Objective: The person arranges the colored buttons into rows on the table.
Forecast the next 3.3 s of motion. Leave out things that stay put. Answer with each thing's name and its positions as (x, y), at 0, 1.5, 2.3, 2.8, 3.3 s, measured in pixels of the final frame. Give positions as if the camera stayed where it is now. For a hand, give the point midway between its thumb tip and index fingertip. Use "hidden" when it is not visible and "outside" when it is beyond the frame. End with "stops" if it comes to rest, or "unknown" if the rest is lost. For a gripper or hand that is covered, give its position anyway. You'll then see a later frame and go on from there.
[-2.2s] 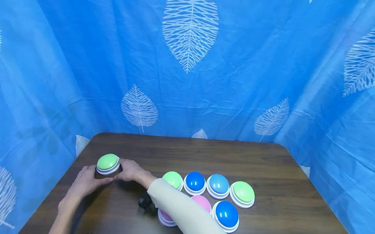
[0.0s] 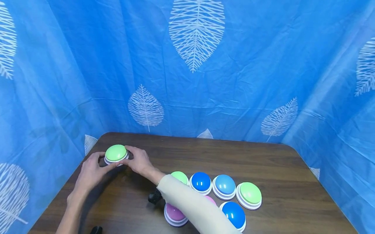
green dome button with white base: (117, 155) (144, 154) (178, 160) (205, 175) hidden
left hand: (112, 160) (139, 160) (173, 165) (198, 178) unknown
right hand: (123, 154) (151, 155) (186, 163) (212, 177) unknown

